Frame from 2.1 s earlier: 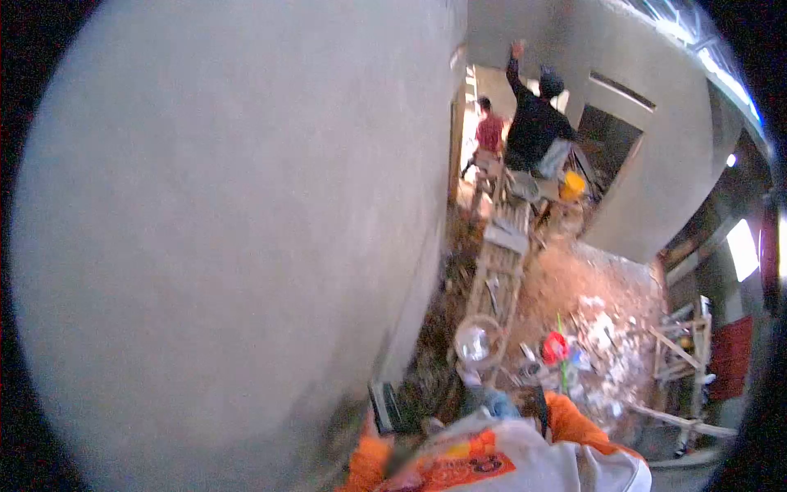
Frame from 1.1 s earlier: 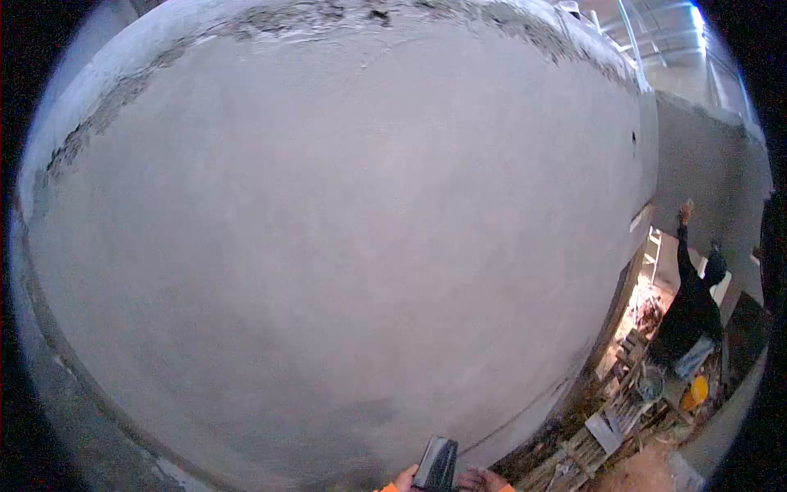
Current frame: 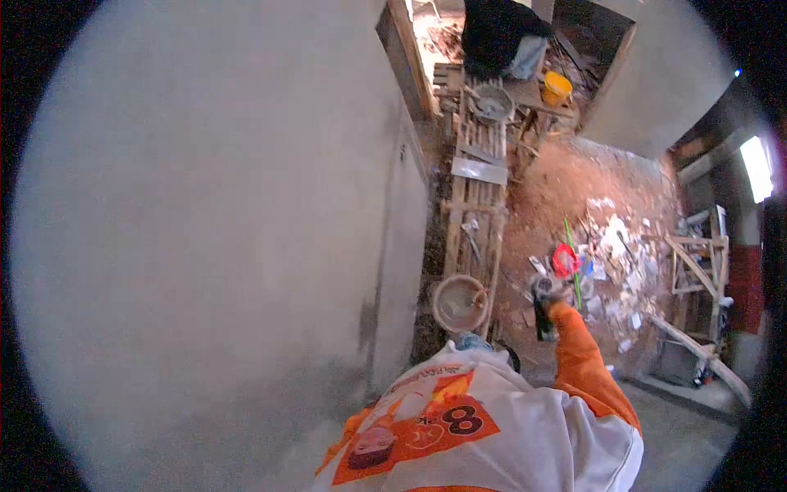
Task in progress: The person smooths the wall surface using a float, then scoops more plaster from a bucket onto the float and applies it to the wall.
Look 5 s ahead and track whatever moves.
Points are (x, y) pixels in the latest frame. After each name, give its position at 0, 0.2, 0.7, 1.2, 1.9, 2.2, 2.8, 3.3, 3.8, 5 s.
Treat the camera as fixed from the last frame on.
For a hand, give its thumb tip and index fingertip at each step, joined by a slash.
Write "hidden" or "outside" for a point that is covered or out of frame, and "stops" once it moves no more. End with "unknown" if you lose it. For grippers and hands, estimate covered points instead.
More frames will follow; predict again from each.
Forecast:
black rectangular plastering float: (544, 315) (560, 372) (557, 366) (567, 294) (566, 191) (612, 214) (546, 125) (520, 140) (410, 145) (392, 117)
left hand: (384, 388)/(383, 386) (385, 385)/(386, 385) (278, 344)/(323, 365) (242, 65)/(275, 130) outside outside (237, 3)/outside (254, 12)/(238, 2) (325, 69)/(314, 57) (329, 79)/(331, 68)
right hand: (539, 298)/(541, 292) (561, 349)/(562, 347) (563, 362)/(563, 358) (566, 357)/(564, 356) (569, 177)/(566, 175) (614, 198)/(618, 194) (541, 114)/(541, 113) (514, 132)/(515, 135) (409, 138)/(410, 141) (392, 113)/(395, 111)

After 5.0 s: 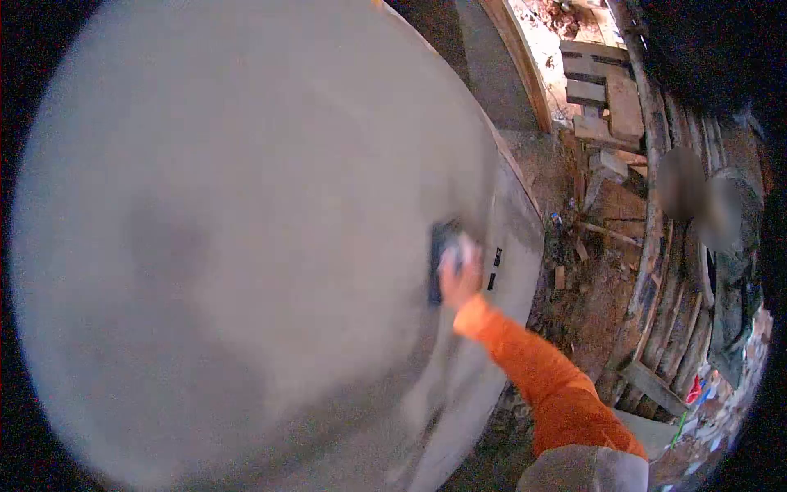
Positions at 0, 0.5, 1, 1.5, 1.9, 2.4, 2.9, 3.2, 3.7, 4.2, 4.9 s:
black rectangular plastering float: (443, 261) (463, 182) (430, 238) (448, 157) (432, 149) (391, 240) (395, 130) (422, 142) (370, 252) (370, 161) (355, 167)
right hand: (444, 247)/(455, 228) (465, 182)/(474, 177) (448, 206)/(460, 183) (449, 148)/(457, 142) (434, 154)/(447, 139) (400, 192)/(413, 157) (399, 136)/(416, 113) (416, 152)/(429, 132) (374, 216)/(382, 181) (374, 177)/(387, 149) (370, 165)/(383, 134)

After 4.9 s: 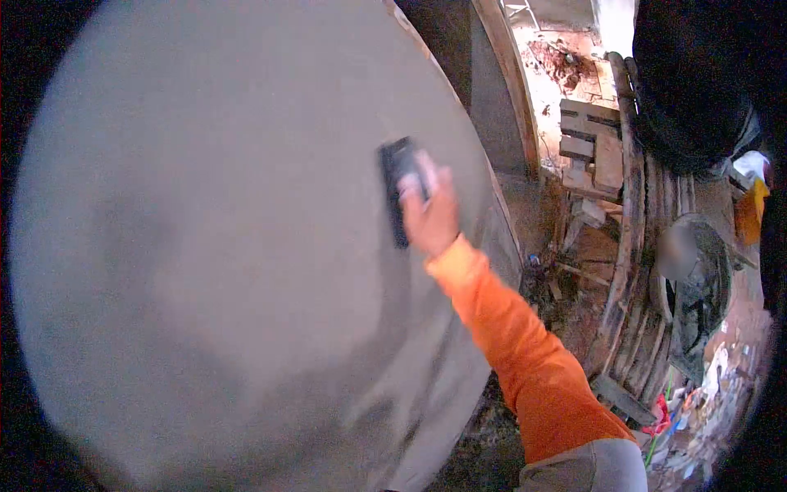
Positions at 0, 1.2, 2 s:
black rectangular plastering float: (401, 189) (364, 117) (452, 222)
right hand: (415, 190)/(425, 168) (370, 76)/(385, 59) (452, 202)/(460, 191)

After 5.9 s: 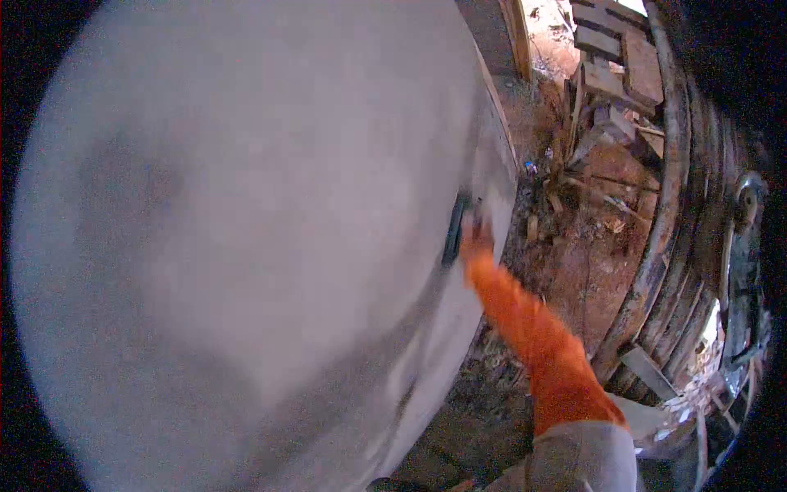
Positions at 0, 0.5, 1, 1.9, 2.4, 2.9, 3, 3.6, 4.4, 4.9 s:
black rectangular plastering float: hidden hidden (472, 154) (403, 7) (353, 38) outside outside outside outside hidden

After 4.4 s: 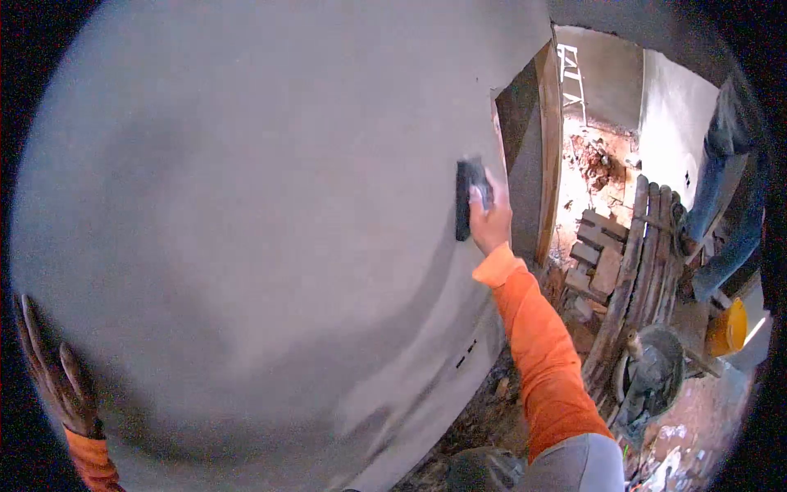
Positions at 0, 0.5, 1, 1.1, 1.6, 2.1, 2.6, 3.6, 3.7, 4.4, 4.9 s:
black rectangular plastering float: (470, 197) (477, 137) (450, 154) (480, 138) (446, 155) (396, 273) (470, 266) (485, 166) (474, 218) (474, 221) (446, 309)
right hand: (476, 185)/(488, 168) (484, 121)/(497, 115) (457, 140)/(471, 121) (486, 121)/(498, 115) (453, 138)/(471, 116) (410, 269)/(421, 238) (475, 254)/(482, 247) (491, 151)/(501, 141) (480, 209)/(490, 193) (480, 206)/(491, 193) (453, 295)/(461, 279)

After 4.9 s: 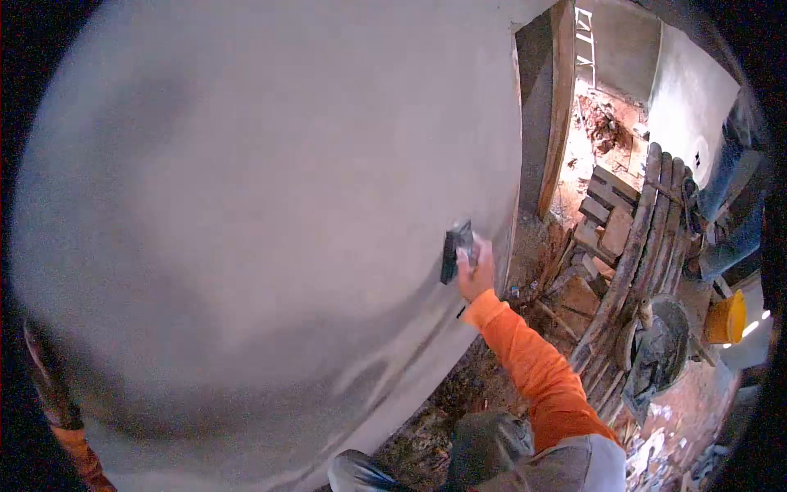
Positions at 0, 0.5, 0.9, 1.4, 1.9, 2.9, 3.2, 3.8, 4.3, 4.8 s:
black rectangular plastering float: (456, 252) (408, 266) (462, 270) (443, 301) (497, 344) hidden hidden hidden hidden hidden
right hand: (464, 237)/(474, 220) (415, 269)/(427, 243) (477, 253)/(481, 253) (451, 304)/(453, 291) (499, 349)/(503, 343) outside/(658, 474) unknown

